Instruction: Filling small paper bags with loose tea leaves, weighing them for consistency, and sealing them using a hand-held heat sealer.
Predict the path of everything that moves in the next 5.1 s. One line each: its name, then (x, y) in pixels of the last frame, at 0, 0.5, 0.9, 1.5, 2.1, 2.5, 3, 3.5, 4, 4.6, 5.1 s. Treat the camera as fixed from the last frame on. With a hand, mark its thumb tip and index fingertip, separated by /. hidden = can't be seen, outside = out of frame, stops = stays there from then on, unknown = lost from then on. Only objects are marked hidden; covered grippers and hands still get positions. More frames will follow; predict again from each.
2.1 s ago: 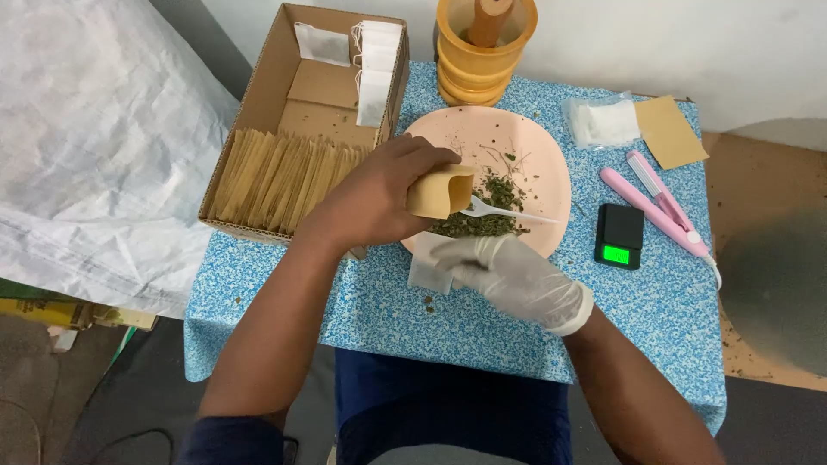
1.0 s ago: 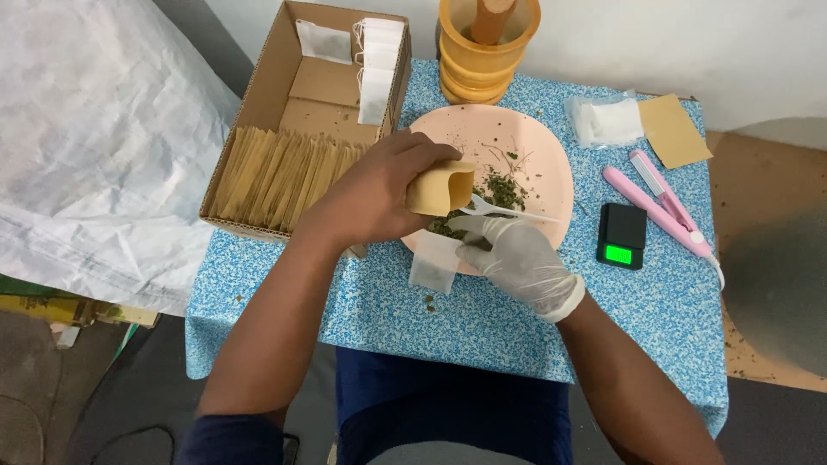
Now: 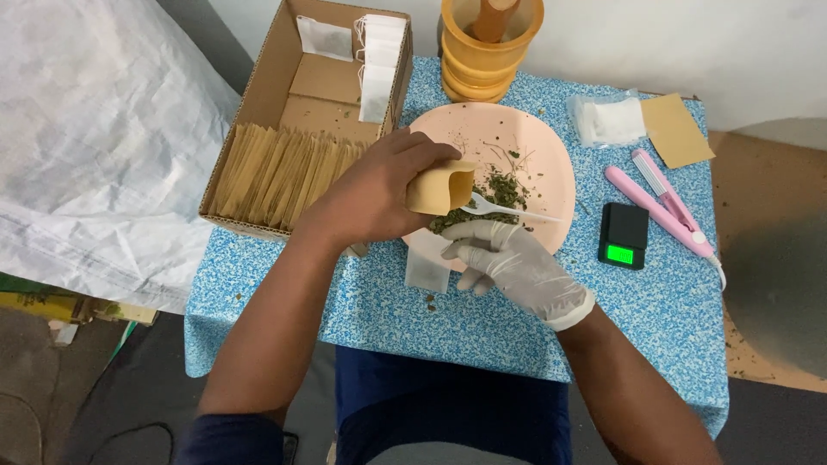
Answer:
brown paper pouch: (439, 189) (441, 187) (440, 187) (437, 185) (438, 185) (439, 186) (453, 189) (483, 192) stops
filled white tea bag: (428, 264) (428, 259) (428, 259) (428, 259) (428, 259) (428, 263) (462, 258) (575, 199) (552, 189) (545, 182) (537, 185)
left hand: (431, 211)/(454, 156) (430, 212)/(455, 156) (426, 210)/(455, 156) (427, 210)/(452, 155) (431, 211)/(453, 154) (429, 212)/(454, 155) (445, 217)/(472, 150) (469, 224)/(483, 149) (479, 208)/(487, 151) (479, 208)/(488, 146) (472, 207)/(486, 143)
right hand: (458, 251)/(442, 235) (429, 287)/(402, 265) (428, 330)/(398, 321) (465, 242)/(438, 229) (446, 254)/(427, 244) (445, 246)/(425, 232) (484, 246)/(474, 233) (607, 204)/(607, 186) (585, 189)/(587, 178) (571, 188)/(574, 178) (545, 198)/(555, 189)

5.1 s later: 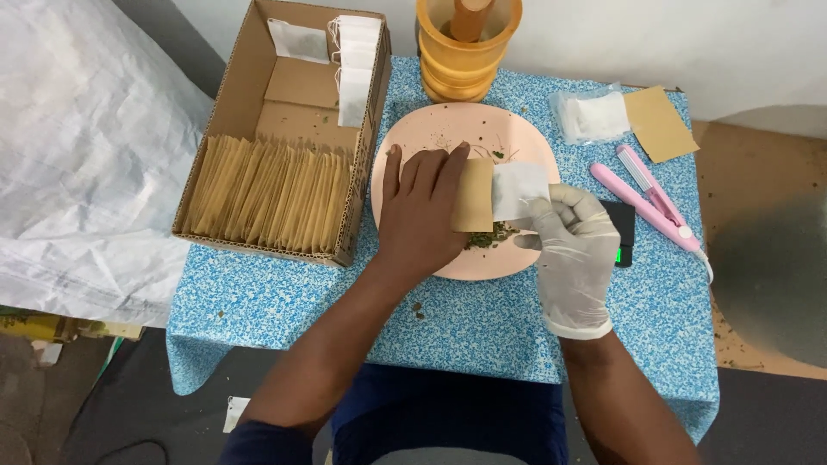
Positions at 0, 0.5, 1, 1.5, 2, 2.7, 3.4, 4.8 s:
brown paper pouch: (470, 196) (474, 197) (479, 199) (480, 202) (486, 205) (485, 207) (488, 215) (488, 219)
filled white tea bag: (518, 191) (517, 195) (523, 196) (522, 199) (522, 202) (516, 203) (517, 209) (510, 221)
left hand: (455, 212)/(466, 147) (457, 209)/(471, 146) (461, 209)/(476, 152) (463, 227)/(477, 156) (472, 223)/(489, 158) (471, 227)/(486, 158) (468, 233)/(496, 171) (472, 247)/(499, 180)
right hand: (529, 202)/(538, 192) (514, 208)/(529, 204) (512, 211)/(528, 200) (510, 210)/(523, 197) (510, 213)/(519, 206) (512, 214)/(524, 198) (490, 223)/(492, 206) (531, 203)/(520, 189)

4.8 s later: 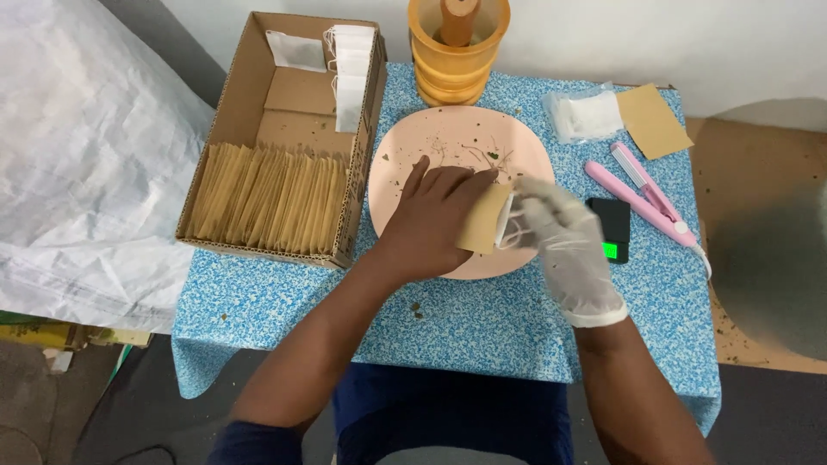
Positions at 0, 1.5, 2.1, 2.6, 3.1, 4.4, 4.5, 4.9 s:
brown paper pouch: (482, 218) (488, 240) (499, 229) (497, 216) (469, 215) stops
left hand: (467, 246)/(492, 180) (468, 266)/(517, 207) (447, 225)/(490, 200) (459, 196)/(471, 186) (456, 167)/(458, 145) (442, 168)/(454, 153) (443, 170)/(455, 153) (432, 165)/(451, 151)
right hand: (523, 201)/(512, 188) (501, 248)/(516, 243) (513, 249)/(525, 239) (507, 236)/(509, 215) (480, 228)/(484, 216) (486, 249)/(490, 231) (481, 252)/(486, 192) (487, 256)/(486, 233)

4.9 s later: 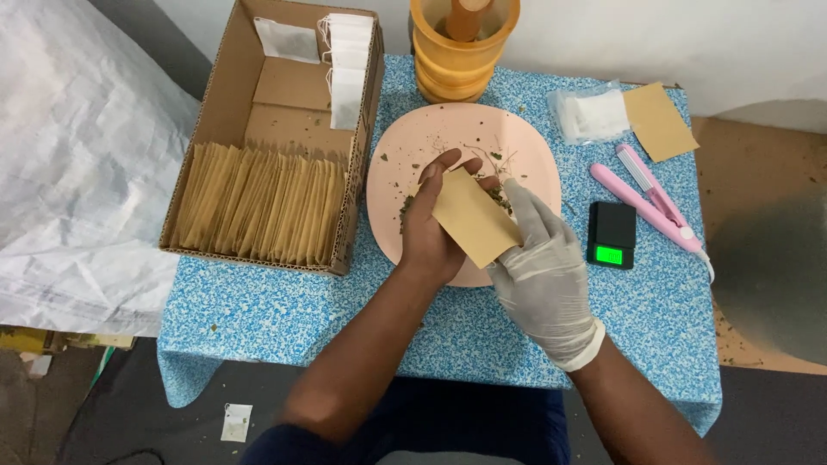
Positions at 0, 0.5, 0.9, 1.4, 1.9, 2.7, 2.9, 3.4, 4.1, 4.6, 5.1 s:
left hand: (438, 168)/(456, 152) (435, 169)/(458, 151) (435, 168)/(458, 151) (436, 167)/(459, 150) (428, 164)/(454, 147) (428, 164)/(452, 147) (425, 164)/(451, 148) (422, 163)/(448, 147) (420, 162)/(446, 149) (412, 162)/(443, 152) (419, 161)/(450, 153)
right hand: (493, 262)/(492, 239) (494, 256)/(497, 198) (483, 257)/(493, 188) (489, 257)/(496, 189) (493, 255)/(495, 251) (490, 250)/(496, 246) (488, 251)/(494, 247) (486, 255)/(491, 244) (520, 235)/(522, 229) (494, 246)/(497, 234) (476, 243)/(489, 227)

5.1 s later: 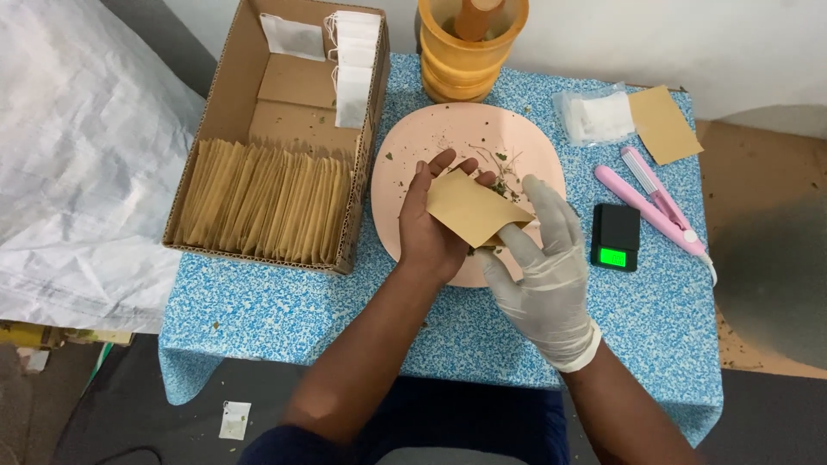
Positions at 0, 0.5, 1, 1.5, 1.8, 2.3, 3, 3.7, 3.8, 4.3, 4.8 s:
brown paper pouch: (473, 208) (475, 211) (472, 208) (472, 209) (497, 209) (504, 206) (495, 258) (474, 287) (470, 290) (466, 290) (464, 282)
left hand: (423, 162)/(454, 154) (429, 162)/(458, 153) (423, 162)/(453, 153) (426, 163)/(455, 154) (448, 169)/(465, 149) (462, 221)/(455, 188) (497, 251)/(486, 217) (476, 279)/(468, 264) (473, 280)/(465, 269) (457, 279)/(457, 277) (452, 275)/(455, 267)
right hand: (480, 244)/(493, 228) (484, 244)/(496, 237) (497, 247)/(506, 229) (502, 236)/(521, 212) (533, 221)/(534, 216) (606, 231)/(595, 193) (504, 253)/(519, 225) (479, 286)/(482, 279) (473, 290)/(479, 282) (474, 292)/(483, 280) (475, 289)/(489, 277)

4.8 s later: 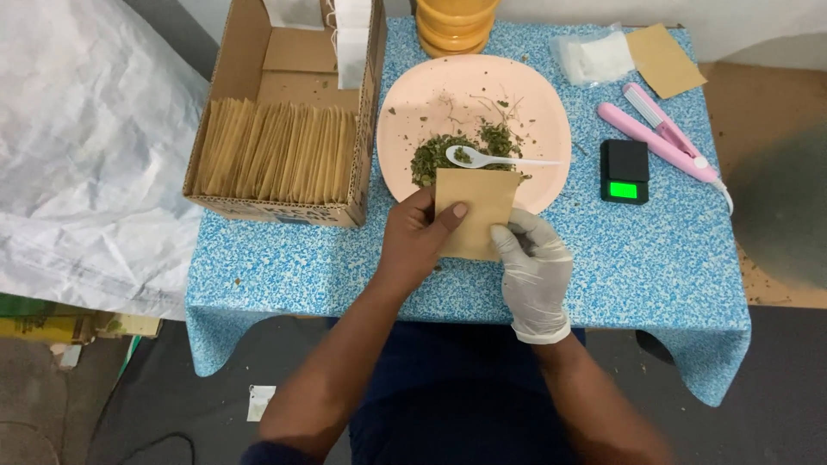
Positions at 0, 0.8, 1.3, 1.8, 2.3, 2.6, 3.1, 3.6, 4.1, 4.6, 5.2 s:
brown paper pouch: (474, 213) (467, 132) (467, 136) (476, 139) (473, 135) (478, 141) (476, 143) (476, 146) (476, 145) (476, 147) (475, 140)
pink hand-held heat sealer: (660, 137) (660, 137) (659, 126) (596, 88) (510, 114) (511, 121) (510, 122) (510, 122) (511, 122) (511, 123) (517, 115)
left hand: (461, 200)/(464, 197) (457, 123)/(448, 134) (456, 125)/(457, 123) (459, 134)/(453, 146) (454, 134)/(459, 121) (462, 133)/(466, 114) (462, 135)/(467, 116) (462, 135)/(466, 120) (462, 134)/(468, 119) (463, 136)/(461, 133) (465, 135)/(466, 124)
right hand: (486, 221)/(499, 210) (674, 143)/(687, 110) (665, 156)/(663, 131) (589, 135)/(589, 43) (502, 136)/(513, 77) (509, 139)/(521, 97) (509, 139)/(520, 98) (509, 138)/(519, 101) (509, 138)/(521, 97) (508, 138)/(522, 105) (513, 129)/(526, 98)

